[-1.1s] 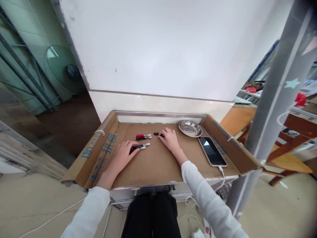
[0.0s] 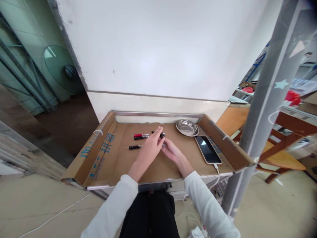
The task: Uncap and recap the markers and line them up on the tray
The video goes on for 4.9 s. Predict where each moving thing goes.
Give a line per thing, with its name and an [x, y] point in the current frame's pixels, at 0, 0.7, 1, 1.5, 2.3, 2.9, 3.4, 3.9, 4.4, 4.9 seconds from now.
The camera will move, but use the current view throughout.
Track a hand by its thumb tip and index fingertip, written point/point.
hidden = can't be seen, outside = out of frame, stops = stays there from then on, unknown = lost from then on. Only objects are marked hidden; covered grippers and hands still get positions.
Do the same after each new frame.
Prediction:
black marker pen: [163, 142] [158, 140] [157, 137] stops
black marker pen: [136, 147] [136, 147] [136, 147] [136, 147] [137, 148] [161, 139] [154, 140] [155, 140] [158, 139] [158, 138]
left hand: [163, 139]/[164, 128] [153, 141]/[156, 139] [153, 140]/[155, 137] [158, 138]/[157, 138] [136, 151]/[136, 149] [161, 137]/[162, 131] [151, 137]/[150, 135] [151, 144]/[154, 142] [154, 141]/[155, 140] [143, 139]/[144, 137]
right hand: [161, 136]/[159, 136] [168, 139]/[167, 138] [159, 145]/[156, 143] [164, 140]/[163, 139] [156, 143]/[154, 144] [162, 138]/[160, 138] [167, 140]/[167, 136] [159, 147]/[155, 139] [163, 143]/[162, 143] [162, 141]/[159, 140]

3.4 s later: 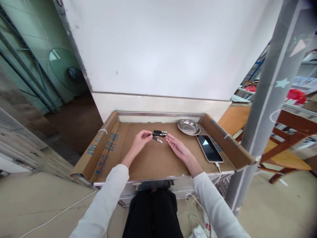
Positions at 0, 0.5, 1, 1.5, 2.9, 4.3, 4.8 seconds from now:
black marker pen: [142, 136] [142, 136] [142, 136] [145, 136] [158, 138] [161, 142] [160, 143]
left hand: [153, 136]/[152, 134] [153, 143]/[156, 141] [156, 140]/[157, 140] [146, 138]/[147, 136] [155, 140]/[156, 135] [157, 145]/[159, 144] [159, 144]/[159, 143]
right hand: [169, 139]/[168, 135] [161, 145]/[157, 138] [165, 143]/[164, 143] [164, 140]/[161, 139] [164, 137]/[161, 135] [164, 145]/[164, 143] [164, 143]/[162, 142]

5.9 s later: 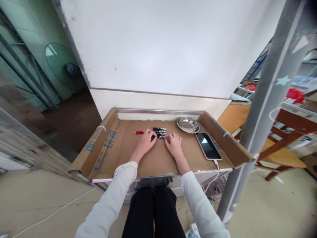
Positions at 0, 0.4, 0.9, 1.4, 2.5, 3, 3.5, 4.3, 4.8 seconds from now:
red marker pen: [142, 132] [144, 132] [155, 133] [162, 139] [159, 141] stops
left hand: [156, 138]/[156, 137] [144, 135]/[142, 131] [153, 136]/[154, 133] [158, 141]/[159, 138] [158, 142]/[159, 142] [164, 145]/[162, 145] [159, 144]/[158, 144] [156, 143]/[156, 140] [156, 142]/[156, 142]
right hand: [167, 139]/[166, 138] [162, 143]/[158, 143] [166, 136]/[162, 135] [165, 136]/[163, 135] [169, 139]/[168, 134] [165, 138]/[163, 132] [168, 135]/[165, 131] [165, 145]/[164, 141] [165, 142]/[162, 140]

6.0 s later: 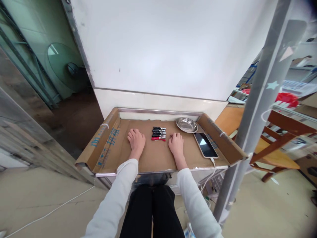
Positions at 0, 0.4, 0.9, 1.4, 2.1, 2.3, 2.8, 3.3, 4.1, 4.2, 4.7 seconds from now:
left hand: [141, 135]/[139, 132] [141, 135]/[139, 132] [142, 134]/[142, 134] [152, 136]/[155, 137] [157, 140]/[157, 139] [155, 135]/[155, 135] [157, 137]/[159, 136] [159, 138]/[160, 130] [158, 138]/[159, 137] stops
right hand: [173, 139]/[172, 137] [173, 139]/[172, 137] [172, 139]/[172, 137] [171, 138]/[169, 136] [166, 142]/[163, 140] [165, 141]/[163, 140] [164, 137]/[163, 136] [161, 139]/[159, 138] [168, 135]/[166, 135] [168, 135]/[165, 135] [165, 137]/[163, 134]

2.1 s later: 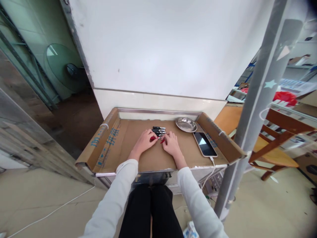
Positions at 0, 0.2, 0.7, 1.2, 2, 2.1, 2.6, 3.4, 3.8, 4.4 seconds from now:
red marker pen: [157, 138] [158, 138] [159, 137] [158, 137] [157, 135] [157, 134] [157, 135] [144, 133] stops
left hand: [157, 139]/[157, 139] [154, 135]/[155, 135] [156, 136]/[158, 135] [158, 138]/[159, 130] [158, 138]/[159, 137] [157, 137]/[158, 135] [158, 137]/[158, 136] [145, 133]/[147, 132] [155, 138]/[157, 139] [155, 139]/[156, 138]
right hand: [166, 142]/[163, 140] [165, 141]/[163, 139] [163, 137]/[162, 136] [160, 139]/[158, 138] [167, 135]/[165, 134] [167, 135]/[165, 135] [165, 136]/[162, 134] [167, 139]/[164, 137] [166, 139]/[165, 137] [164, 139]/[163, 138]

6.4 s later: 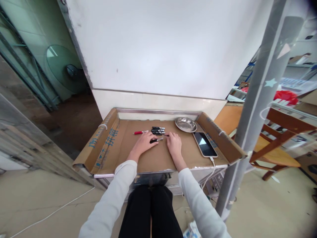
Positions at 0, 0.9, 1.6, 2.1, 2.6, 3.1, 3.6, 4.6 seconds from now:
black marker pen: [156, 140] [143, 134] stops
left hand: [158, 142]/[158, 140] [144, 136]/[145, 134] [143, 134]/[143, 131] [153, 144]/[154, 143] [159, 136]/[161, 134] [158, 135]/[160, 135] [158, 137]/[161, 137] [155, 138]/[155, 136]
right hand: [169, 137]/[167, 136] [166, 139]/[162, 133] [162, 140]/[161, 138] [162, 139]/[162, 138] [163, 137]/[163, 138] [166, 136]/[164, 136] [162, 138]/[160, 137] [166, 137]/[165, 136]

